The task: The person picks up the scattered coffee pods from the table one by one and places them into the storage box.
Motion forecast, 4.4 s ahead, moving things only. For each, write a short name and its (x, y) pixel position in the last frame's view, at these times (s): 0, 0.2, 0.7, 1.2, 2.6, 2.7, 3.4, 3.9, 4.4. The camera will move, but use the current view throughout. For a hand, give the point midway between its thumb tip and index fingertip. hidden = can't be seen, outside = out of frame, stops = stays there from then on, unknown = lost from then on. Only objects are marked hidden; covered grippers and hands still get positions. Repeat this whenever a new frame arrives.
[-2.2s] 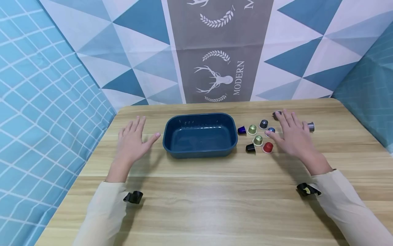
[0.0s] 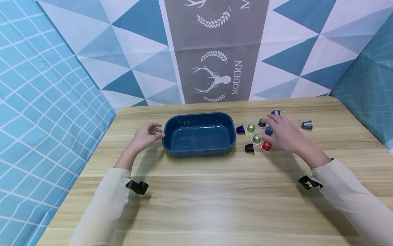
right hand: (259, 128) (258, 129) (256, 130) (252, 134) (244, 143) (244, 143) (244, 149) (242, 152) (244, 153)

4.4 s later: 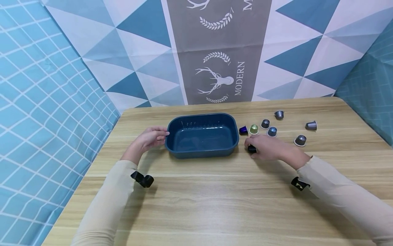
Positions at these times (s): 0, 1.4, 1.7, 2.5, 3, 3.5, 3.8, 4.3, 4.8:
black coffee pod: (252, 149) (249, 150) (248, 150) (246, 149) (243, 145) (239, 142) (235, 138) (233, 135) (229, 134)
right hand: (247, 153) (243, 152) (243, 152) (240, 151) (237, 147) (233, 145) (230, 141) (228, 139) (224, 137)

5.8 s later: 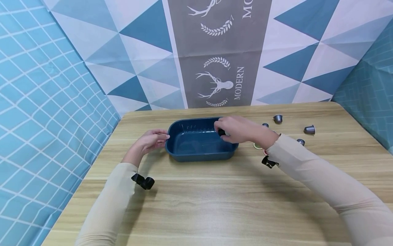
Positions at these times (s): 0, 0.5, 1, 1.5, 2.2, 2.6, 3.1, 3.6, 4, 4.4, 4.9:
black coffee pod: (222, 132) (215, 129) (211, 126) (208, 123) (202, 124) (199, 125) (193, 127) (189, 128) (186, 130) (183, 131) (181, 133)
right hand: (217, 135) (211, 133) (207, 130) (203, 127) (197, 127) (194, 129) (189, 130) (185, 131) (182, 133) (180, 133) (176, 135)

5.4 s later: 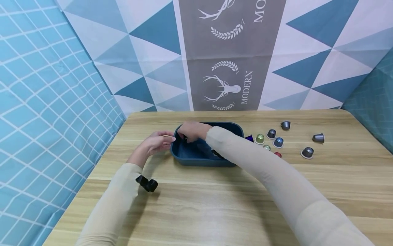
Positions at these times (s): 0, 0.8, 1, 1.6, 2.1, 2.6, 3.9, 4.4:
right hand: (181, 141) (182, 140) (183, 139) (187, 138) (192, 138) (195, 137) (207, 141) (216, 142)

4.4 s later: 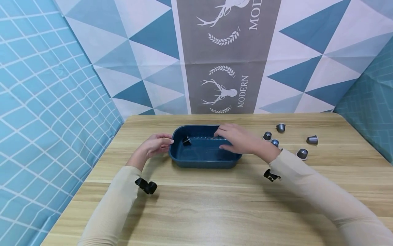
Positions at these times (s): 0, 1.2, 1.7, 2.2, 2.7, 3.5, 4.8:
right hand: (214, 143) (242, 139) (254, 141) (262, 145) (264, 151) (266, 160) (267, 163)

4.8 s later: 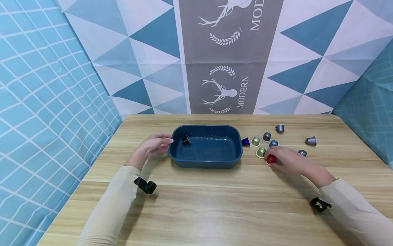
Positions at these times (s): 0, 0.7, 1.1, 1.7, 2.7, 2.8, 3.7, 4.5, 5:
red coffee pod: (271, 159) (269, 159) (268, 158) (266, 157) (261, 152) (261, 152) (254, 145) (245, 139) (239, 137)
right hand: (266, 164) (264, 163) (263, 162) (262, 161) (257, 157) (256, 156) (249, 150) (240, 144) (234, 141)

